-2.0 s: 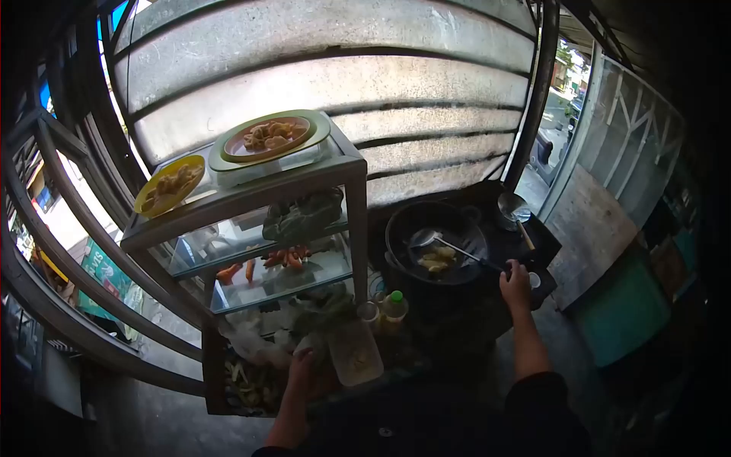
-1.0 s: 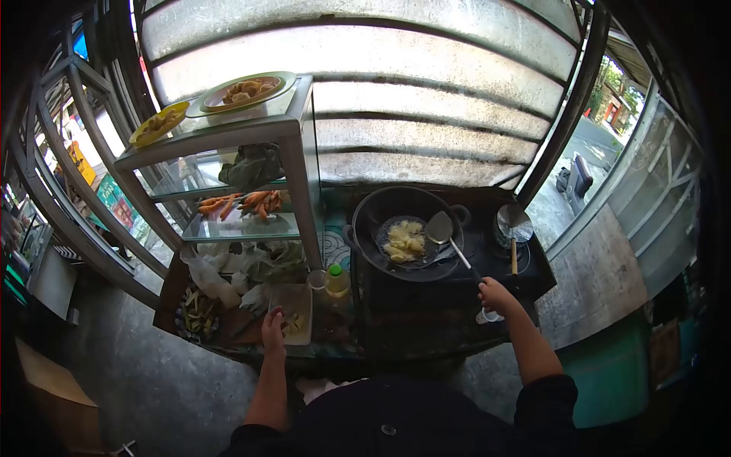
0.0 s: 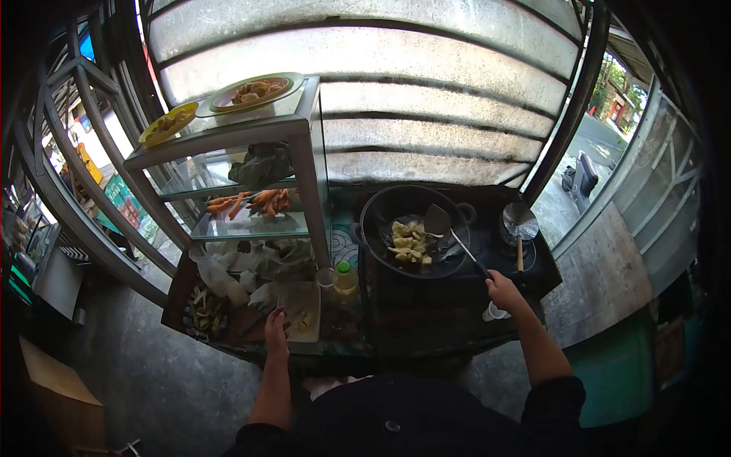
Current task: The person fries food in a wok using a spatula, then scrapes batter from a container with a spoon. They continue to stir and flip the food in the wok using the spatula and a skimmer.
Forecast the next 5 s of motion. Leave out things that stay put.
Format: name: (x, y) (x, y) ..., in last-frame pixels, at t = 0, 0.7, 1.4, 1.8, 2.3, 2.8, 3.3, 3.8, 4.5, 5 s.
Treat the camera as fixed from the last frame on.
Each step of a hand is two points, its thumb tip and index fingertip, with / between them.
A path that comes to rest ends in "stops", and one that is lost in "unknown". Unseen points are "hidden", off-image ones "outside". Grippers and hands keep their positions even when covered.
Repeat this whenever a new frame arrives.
metal spatula with black handle: (464, 248) (433, 259) (458, 258) (424, 269) (445, 250) (470, 246) (480, 240) (446, 265) (445, 259) (455, 241)
clump of battered fritters: (409, 242) (401, 238) (411, 240) (401, 238) (406, 232) (408, 235) (408, 235) (408, 235) (420, 232) (422, 244)
left hand: (281, 314)/(282, 309) (279, 317)/(281, 311) (288, 311)/(290, 306) (292, 309)/(294, 302) (283, 313)/(285, 308) (279, 317)/(281, 311) (299, 305)/(301, 300) (288, 317)/(290, 312) (285, 319)/(288, 314) (301, 308)/(303, 303)
right hand: (487, 279)/(487, 271) (459, 286)/(452, 283) (474, 290)/(471, 275) (454, 291)/(446, 284) (461, 286)/(463, 270) (493, 291)/(494, 271) (503, 289)/(501, 265) (462, 292)/(461, 282) (462, 284)/(461, 277) (488, 291)/(480, 270)

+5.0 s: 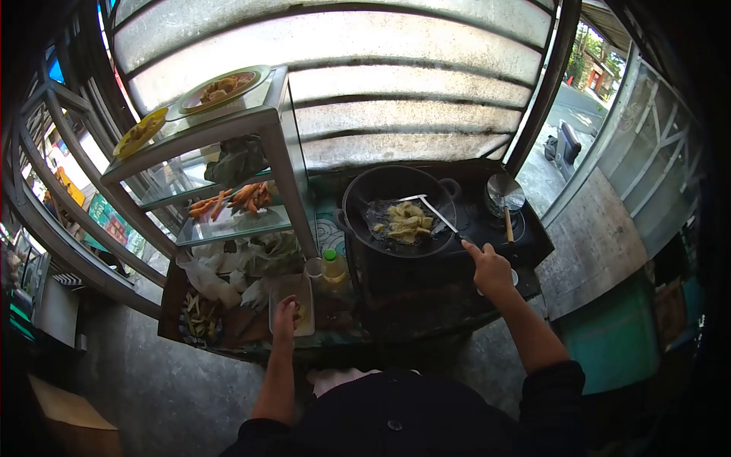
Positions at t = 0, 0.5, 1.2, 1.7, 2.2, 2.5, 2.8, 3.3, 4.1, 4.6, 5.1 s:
metal spatula with black handle: (440, 216) (418, 230) (433, 215) (419, 223) (419, 232) stops
rectangular plastic batter container: (294, 304) (294, 304) (294, 304) (293, 305) (288, 307) (272, 300) (286, 298) (287, 293) (281, 294) (275, 297) (271, 292)
metal spoon: hidden hidden hidden hidden (276, 323) (272, 281) (286, 283) (269, 292) (247, 308) (234, 301) (249, 310)
left hand: (292, 302)/(294, 296) (503, 292)/(509, 266) (304, 257)/(299, 251) (277, 315)/(270, 312) (274, 323)/(277, 317) (245, 324)/(247, 303) (243, 317)/(251, 283) (243, 307)/(253, 279) (228, 303)/(246, 278) (218, 300)/(242, 278) (215, 298)/(238, 272)
right hand: (480, 264)/(469, 243) (452, 261)/(455, 246) (468, 255)/(455, 236) (448, 275)/(442, 252) (360, 329)/(354, 313) (319, 332)/(320, 318) (305, 265)/(312, 249) (275, 307)/(278, 305) (267, 328)/(253, 322) (257, 323)/(242, 317) (267, 319)/(257, 312)

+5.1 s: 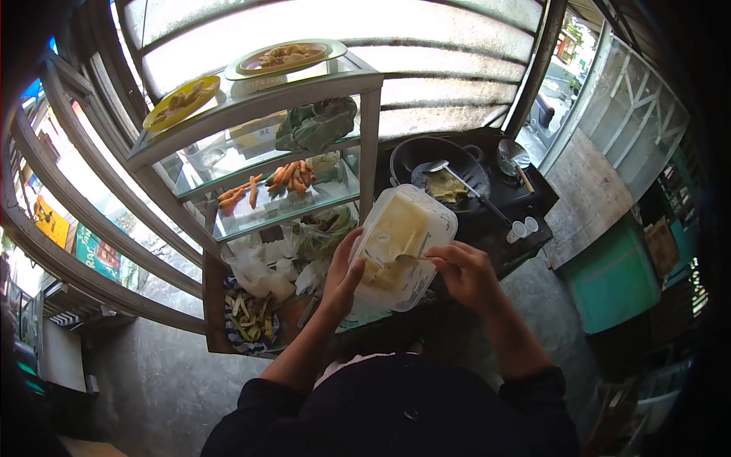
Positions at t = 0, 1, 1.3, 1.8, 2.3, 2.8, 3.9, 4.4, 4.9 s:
rectangular plastic batter container: (401, 248) (395, 246) (398, 254) (393, 251) (393, 250) (385, 248) (374, 243) (363, 239) (350, 239)
metal spoon: (419, 258) (381, 297) (391, 283) (411, 286) (383, 288) (386, 299) (376, 270) stops
left hand: (360, 262)/(359, 235) (339, 261)/(353, 239) (346, 267)/(354, 241) (349, 277)/(347, 241) (340, 274)/(350, 246) (332, 284)/(334, 244) (322, 275)/(329, 242) (315, 261)/(322, 229) (304, 261)/(311, 229)
right hand: (443, 259)/(434, 255) (408, 327)/(394, 329) (428, 309)/(415, 308) (435, 299)/(424, 298) (419, 314)/(409, 318) (415, 325)/(408, 324) (416, 289)/(403, 290) (415, 306)/(395, 305) (405, 309)/(390, 306)

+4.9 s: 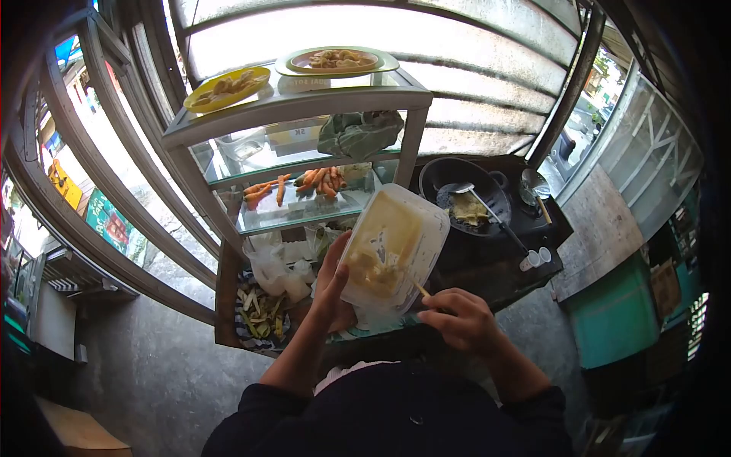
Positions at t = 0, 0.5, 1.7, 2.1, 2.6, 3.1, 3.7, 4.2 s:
rectangular plastic batter container: (393, 250) (399, 250) (393, 226) (404, 236) (433, 252) (514, 284) (593, 347) (616, 369)
metal spoon: (417, 286) (427, 236) (400, 279) (418, 283) (436, 274) (520, 317) (609, 374) (603, 394)
left hand: (345, 266)/(349, 235) (353, 272)/(351, 234) (341, 255)/(343, 223) (355, 266)/(355, 227) (383, 269)/(385, 241) (474, 291)/(470, 262) (573, 355)/(568, 321) (603, 376)/(601, 344)
right hand: (437, 321)/(425, 317) (451, 254)/(441, 248) (437, 306)/(428, 305) (439, 303)/(434, 301) (470, 301)/(461, 303) (531, 339)/(532, 337) (614, 388)/(614, 384) (614, 400)/(606, 403)

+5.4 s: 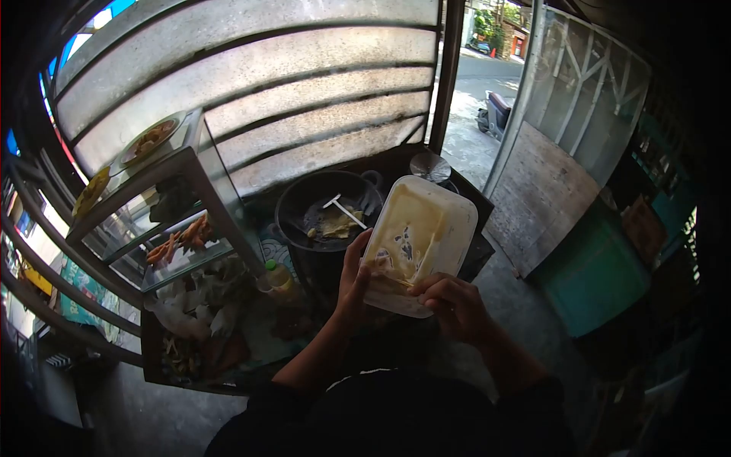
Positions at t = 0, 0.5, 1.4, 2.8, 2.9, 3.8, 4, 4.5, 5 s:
metal spatula with black handle: (355, 219) (355, 219) (355, 219) (355, 219) (355, 219) (383, 193) (379, 211) (377, 205) (377, 214)
rectangular plastic batter container: (417, 246) (362, 229) (386, 207) (346, 296) (337, 312) (306, 329) (278, 329) (237, 341) (215, 333)
metal spoon: (404, 281) (385, 214) (401, 234) (383, 297) (374, 312) (340, 327) (313, 328) (267, 341) (242, 338)
left hand: (367, 268)/(368, 233) (326, 266)/(314, 233) (360, 229)/(341, 214) (319, 337)/(317, 316) (315, 356)/(311, 336) (288, 373)/(288, 351) (262, 372)/(264, 350) (221, 378)/(228, 357) (198, 368)/(206, 349)
right hand: (425, 304)/(427, 299) (406, 232)/(413, 225) (432, 210)/(427, 221) (411, 231)/(408, 213) (399, 244)/(398, 221) (412, 206)/(408, 198) (407, 219)/(405, 221) (397, 225)/(396, 226) (392, 237)/(390, 239)

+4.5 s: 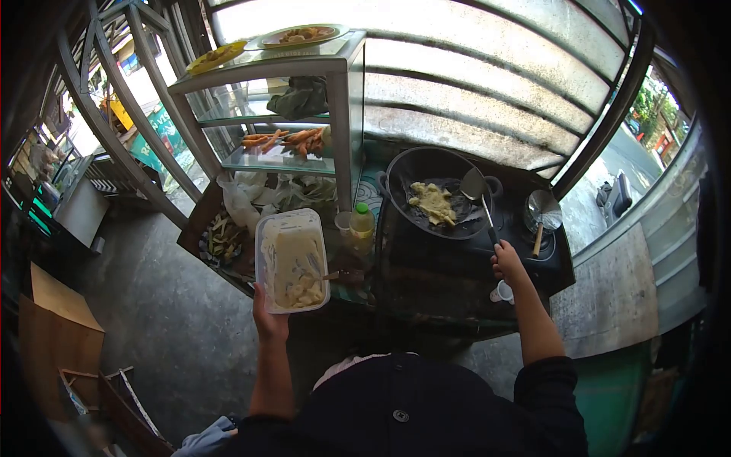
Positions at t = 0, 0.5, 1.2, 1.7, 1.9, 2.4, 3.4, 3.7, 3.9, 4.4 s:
metal spatula with black handle: (488, 215) (481, 222) (464, 221) (466, 217) (472, 222) (465, 220) (461, 217) (465, 205) (467, 218) (461, 204)
rectangular plastic batter container: (292, 262) (276, 243) (269, 237) (264, 231) (278, 237) (305, 250) stops
metal spoon: (321, 279) (299, 262) (291, 255) (286, 249) (301, 249) (313, 258) stops
left hand: (254, 285)/(273, 269) (238, 264)/(256, 250) (231, 256)/(250, 243) (227, 252)/(246, 240) (247, 250)/(261, 244) (285, 257)/(288, 259) (265, 275)/(268, 274) (264, 267)/(268, 269) (265, 266)/(270, 272) (258, 269)/(266, 270)
right hand: (496, 245)/(494, 245) (485, 253)/(483, 253) (479, 251)/(476, 250) (481, 249)/(477, 248) (474, 252)/(474, 251) (479, 252)/(476, 251) (476, 248)/(475, 249) (480, 241)/(478, 241) (475, 247)/(474, 247) (475, 237)/(475, 239)

